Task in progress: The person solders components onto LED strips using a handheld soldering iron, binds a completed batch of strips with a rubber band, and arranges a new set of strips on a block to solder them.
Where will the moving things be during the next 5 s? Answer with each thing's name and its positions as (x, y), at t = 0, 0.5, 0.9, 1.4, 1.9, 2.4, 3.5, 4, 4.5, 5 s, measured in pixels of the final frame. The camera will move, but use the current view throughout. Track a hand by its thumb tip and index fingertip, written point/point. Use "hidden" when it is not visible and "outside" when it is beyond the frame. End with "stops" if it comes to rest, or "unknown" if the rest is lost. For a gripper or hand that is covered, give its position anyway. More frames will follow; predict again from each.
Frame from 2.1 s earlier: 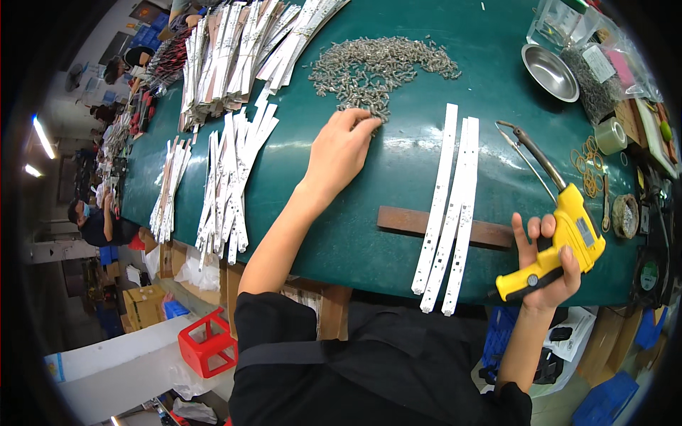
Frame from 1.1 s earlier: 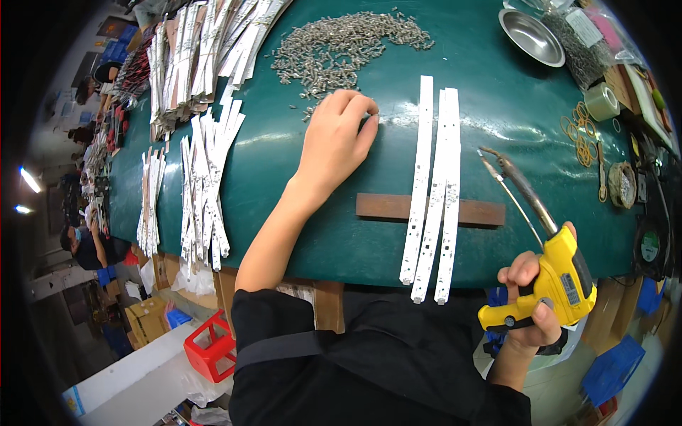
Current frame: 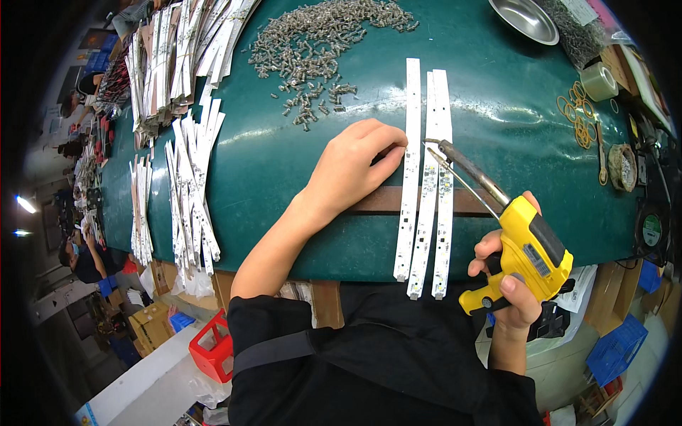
yellow soldering gun: (530, 245) (519, 241) (506, 235) (523, 237) (552, 242) (549, 248) (538, 259) (539, 259) (527, 264) (529, 260)
white LED strip: (410, 170) (410, 170) (410, 170) (410, 170) (410, 170) (410, 170) (369, 164) stops
small capacitor: (405, 147) (400, 147) (400, 150) (401, 146) (383, 146) (365, 145) stops
left hand: (398, 150)/(401, 141) (394, 152)/(398, 142) (394, 153)/(397, 142) (395, 151)/(396, 140) (278, 98)/(280, 88) (287, 89)/(283, 84) (413, 168)/(418, 160) (414, 168)/(422, 163) (407, 166)/(416, 153) (352, 119)/(357, 109)
right hand: (505, 278)/(518, 196) (490, 272)/(510, 191) (479, 264)/(499, 186) (490, 268)/(514, 188) (527, 267)/(547, 195) (522, 274)/(542, 200) (509, 288)/(531, 210) (510, 289)/(534, 208) (497, 293)/(520, 214) (498, 292)/(520, 213)

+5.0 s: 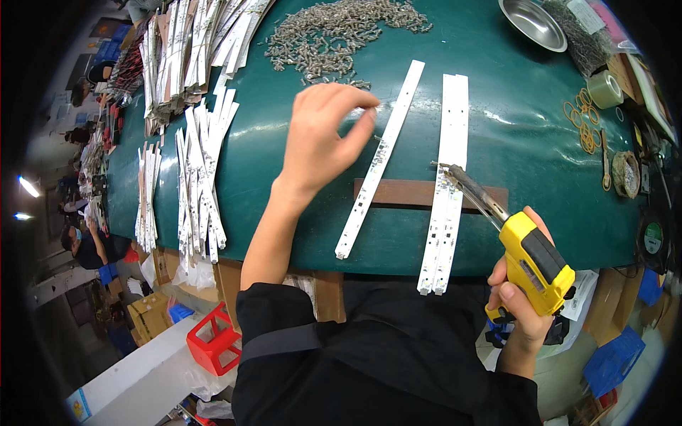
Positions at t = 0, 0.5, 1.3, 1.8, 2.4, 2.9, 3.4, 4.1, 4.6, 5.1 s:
yellow soldering gun: (533, 257) (556, 252) (555, 253) (558, 258) (559, 257) (558, 258) (565, 262) (564, 265) (561, 264) (558, 262)
white LED strip: (442, 185) (442, 185) (442, 185) (442, 185) (442, 185) (442, 185) (442, 184) (405, 171) stops
left hand: (365, 113)/(370, 103) (278, 93)/(276, 86) (293, 98)/(287, 93) (288, 82)/(289, 76) (291, 81)/(288, 77) (286, 79)/(287, 72) (430, 165)/(438, 155) (413, 165)/(422, 157) (420, 156)/(426, 150) (421, 156)/(424, 153)
right hand: (502, 287)/(525, 212) (530, 280)/(549, 207) (531, 278)/(551, 208) (533, 283)/(552, 212) (535, 281)/(554, 213) (535, 280)/(555, 213) (541, 281)/(561, 220) (540, 287)/(561, 222) (535, 288)/(555, 219) (533, 285)/(553, 216)

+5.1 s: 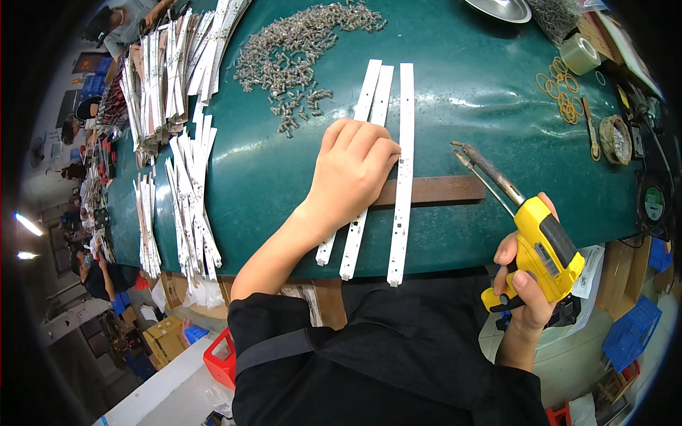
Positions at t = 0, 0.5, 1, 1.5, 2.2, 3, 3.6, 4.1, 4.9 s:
yellow soldering gun: (547, 245) (517, 239) (507, 236) (569, 216) (588, 200) (590, 198) (592, 190) (592, 196) (587, 188)
white LED strip: (350, 160) (350, 160) (350, 160) (350, 160) (350, 160) (356, 107) (230, 99) (192, 169) hidden
white LED strip: (369, 173) (369, 173) (369, 173) (369, 173) (369, 173) (380, 115) (241, 104) (199, 170) hidden
white LED strip: (405, 175) (405, 175) (405, 175) (405, 175) (405, 175) (403, 118) (266, 107) (208, 171) hidden
left hand: (391, 154)/(393, 151) (387, 158)/(391, 148) (389, 157)/(391, 149) (388, 158)/(391, 150) (399, 244)/(323, 184) (348, 224)/(339, 195) (249, 207)/(233, 190) (196, 237)/(184, 222) (193, 222)/(169, 208)
right hand: (518, 272)/(538, 197) (486, 270)/(508, 185) (476, 264)/(495, 183) (550, 243)/(553, 167) (585, 223)/(576, 175) (586, 221)/(576, 178) (585, 214)/(580, 189) (587, 218)/(579, 188) (595, 208)/(585, 182)

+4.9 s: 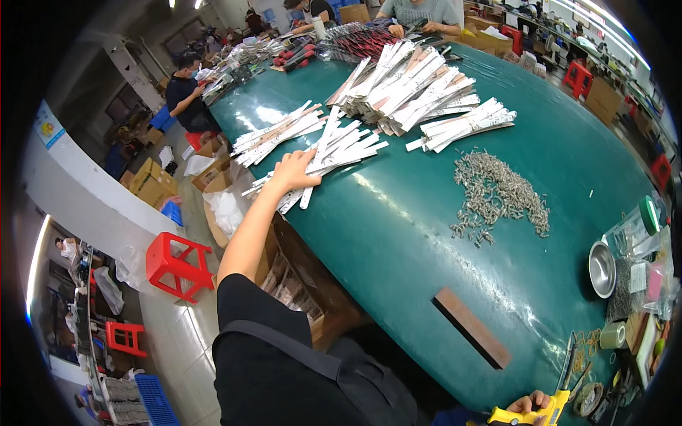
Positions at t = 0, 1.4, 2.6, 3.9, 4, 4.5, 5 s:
yellow soldering gun: (552, 407) hidden (554, 406) outside stops
bundle of LED strips: (467, 126) (467, 126) (467, 123) (595, 266) (592, 274) (575, 290) (543, 296)
yellow rubber band: hidden hidden hidden (562, 287) (560, 291) (557, 315) hidden
left hand: (318, 181)/(315, 150) (327, 181)/(318, 146) (459, 130)/(454, 111) (572, 314)/(582, 289) (575, 314)/(581, 298) (572, 310)/(569, 312) (558, 302)/(563, 299)
right hand: (548, 420)/(554, 403) (550, 417)/(559, 398) (541, 417)/(547, 404) outside outside (554, 335)/(569, 325) (502, 379)/(511, 375)

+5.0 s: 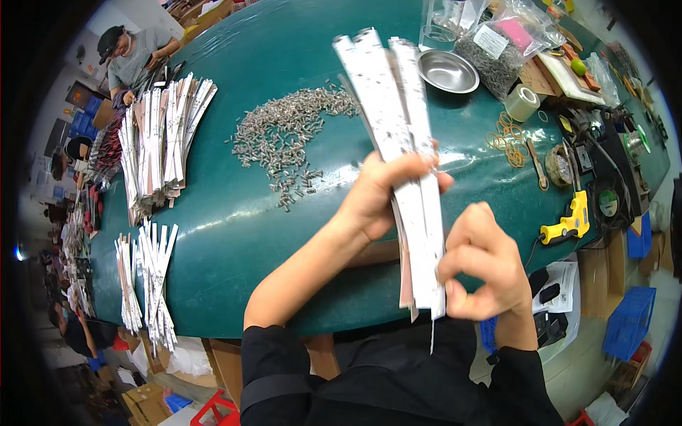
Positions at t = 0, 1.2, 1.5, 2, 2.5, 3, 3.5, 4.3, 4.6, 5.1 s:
yellow soldering gun: (578, 215) (575, 213) (589, 216) (634, 267) hidden (611, 258) (564, 243) (510, 229) (525, 228) (507, 236)
bundle of LED strips: (405, 170) (463, 180) (469, 183) (462, 174) stops
white LED strip: hidden hidden hidden hidden hidden (387, 242) (374, 247) (362, 250) (361, 249) (356, 254)
left hand: (424, 160)/(431, 144) (437, 156)/(486, 158) (443, 169)/(477, 159) (460, 189)/(474, 178) (456, 177)/(466, 171) (380, 253)/(399, 248) (401, 262)/(422, 226) (354, 246)/(367, 210) (380, 256)/(397, 222) (373, 253)/(391, 223)
right hand: (454, 280)/(455, 276) (560, 219)/(567, 239) (572, 229)/(571, 233) (614, 274)/(623, 251) (652, 277)/(668, 259) (592, 297)/(599, 241) (549, 287)/(547, 220) (513, 277)/(484, 215) (523, 276)/(501, 210) (505, 281)/(486, 218)

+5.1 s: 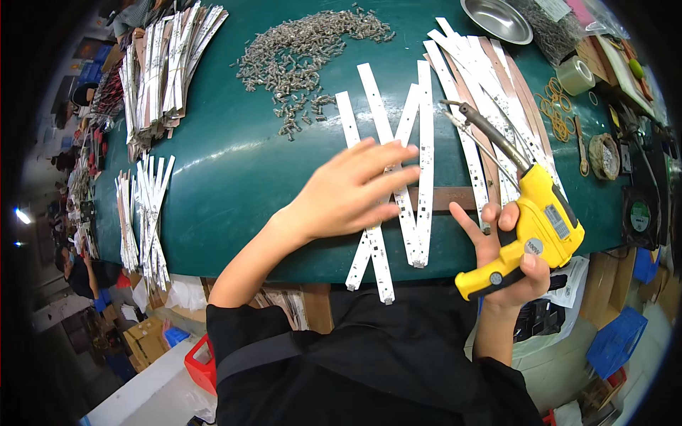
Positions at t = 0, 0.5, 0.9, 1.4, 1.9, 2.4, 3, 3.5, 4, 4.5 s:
yellow soldering gun: (546, 216) (561, 218) (521, 237) (475, 260) (546, 265) (573, 264) (575, 256) (569, 263) (649, 257) (579, 222)
white LED strip: (367, 197) (367, 197) (367, 197) (367, 197) (367, 197) (367, 197) (367, 197) (367, 197) (377, 190) (354, 186)
white LED strip: (388, 185) (384, 186) (384, 186) (380, 187) (380, 185) (377, 183) (398, 180) stops
white LED strip: (393, 163) (392, 163) (392, 163) (388, 164) (381, 167) (378, 166) (333, 191) (358, 182) (352, 182) (340, 173)
white LED strip: (467, 136) (466, 135) (466, 135) (458, 139) (452, 161) stops
left hand: (385, 199)/(411, 167) (353, 156)/(373, 148) (375, 178)/(405, 174) (374, 177)/(396, 172) (384, 169)/(400, 166) (373, 171)/(383, 168) (318, 207)/(328, 198) (341, 200)/(350, 193) (371, 198)/(381, 147) (358, 206)/(370, 178)
right hand: (532, 269)/(525, 187) (536, 258)/(540, 182) (485, 246)/(545, 204) (478, 259)/(490, 241) (510, 254)/(583, 231) (535, 255)/(603, 225) (538, 255)/(597, 215) (527, 263)/(591, 215) (602, 269)/(641, 207) (549, 263)/(548, 186)

